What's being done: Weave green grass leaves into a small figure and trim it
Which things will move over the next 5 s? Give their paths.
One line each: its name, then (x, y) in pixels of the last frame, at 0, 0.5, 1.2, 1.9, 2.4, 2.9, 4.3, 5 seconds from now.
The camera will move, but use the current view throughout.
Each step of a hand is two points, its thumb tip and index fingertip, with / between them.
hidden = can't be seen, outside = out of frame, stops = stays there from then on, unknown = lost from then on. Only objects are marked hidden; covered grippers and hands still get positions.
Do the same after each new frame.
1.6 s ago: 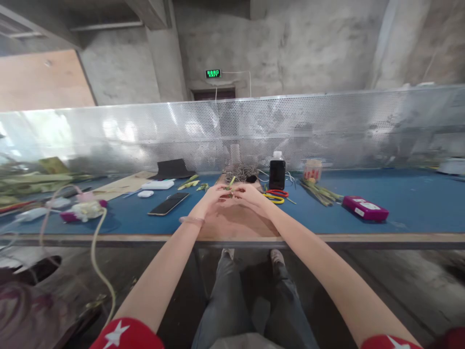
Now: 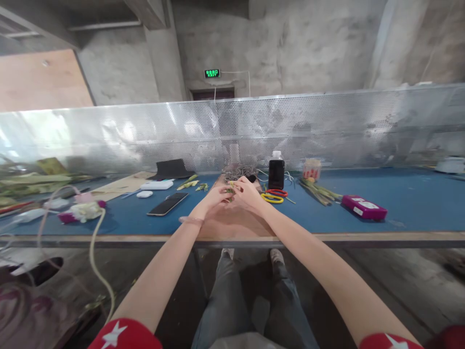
right hand: (234, 187)/(229, 183) (234, 188)/(227, 184) (234, 186)/(233, 186) (234, 189)/(233, 190) (233, 191)/(231, 189) (234, 194)/(231, 195) (235, 190)/(232, 191) (235, 189)/(231, 190)

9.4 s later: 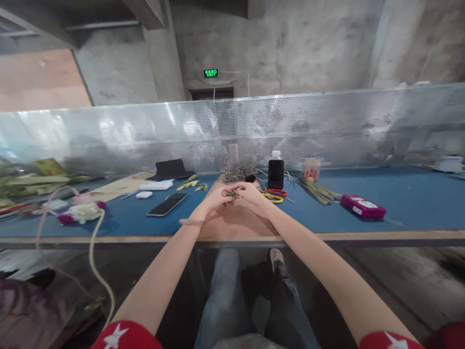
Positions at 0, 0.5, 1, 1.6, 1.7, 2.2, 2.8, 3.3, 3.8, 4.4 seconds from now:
left hand: (236, 200)/(240, 191) (237, 200)/(238, 196) (236, 197)/(235, 193) (233, 191)/(231, 189) (233, 190)/(231, 189) (234, 191)/(229, 188) (234, 195)/(230, 190) (233, 193)/(231, 190) (228, 185)/(227, 189) (227, 185)/(227, 189)

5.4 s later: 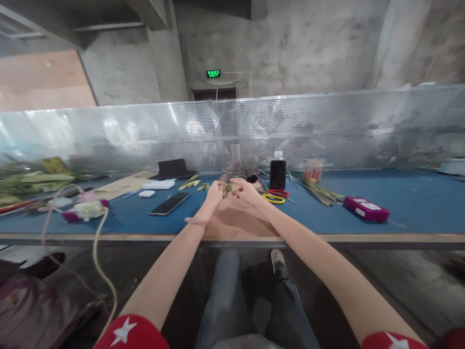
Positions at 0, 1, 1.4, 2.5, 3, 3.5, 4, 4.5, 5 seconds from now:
right hand: (235, 192)/(228, 180) (234, 193)/(228, 180) (233, 192)/(230, 180) (242, 188)/(237, 189) stops

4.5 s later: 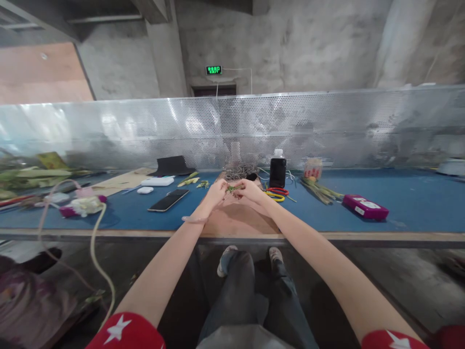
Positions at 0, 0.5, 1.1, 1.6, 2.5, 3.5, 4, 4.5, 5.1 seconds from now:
left hand: (228, 183)/(229, 188) (226, 181)/(228, 184) (222, 180)/(226, 182) (224, 181)/(227, 184) (227, 181)/(226, 184) (233, 186)/(233, 191) (235, 190)/(236, 194) (237, 192)/(238, 197) (235, 182)/(237, 193)
right hand: (233, 193)/(235, 189) (236, 191)/(238, 189) (236, 192)/(235, 184) (233, 193)/(234, 192) (233, 194)/(235, 196) (238, 183)/(237, 189) stops

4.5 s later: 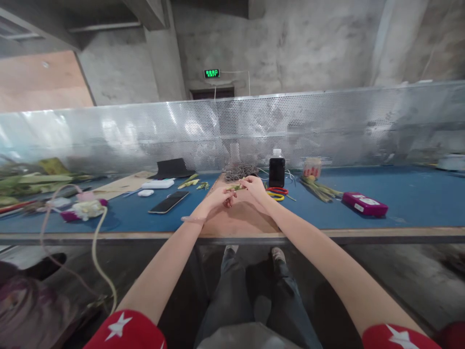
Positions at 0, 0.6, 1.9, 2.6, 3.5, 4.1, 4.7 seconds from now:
left hand: (237, 192)/(237, 197) (234, 182)/(236, 193) (229, 178)/(230, 189) (229, 178)/(231, 191) (226, 176)/(229, 183) (227, 175)/(230, 185) (236, 185)/(238, 190)

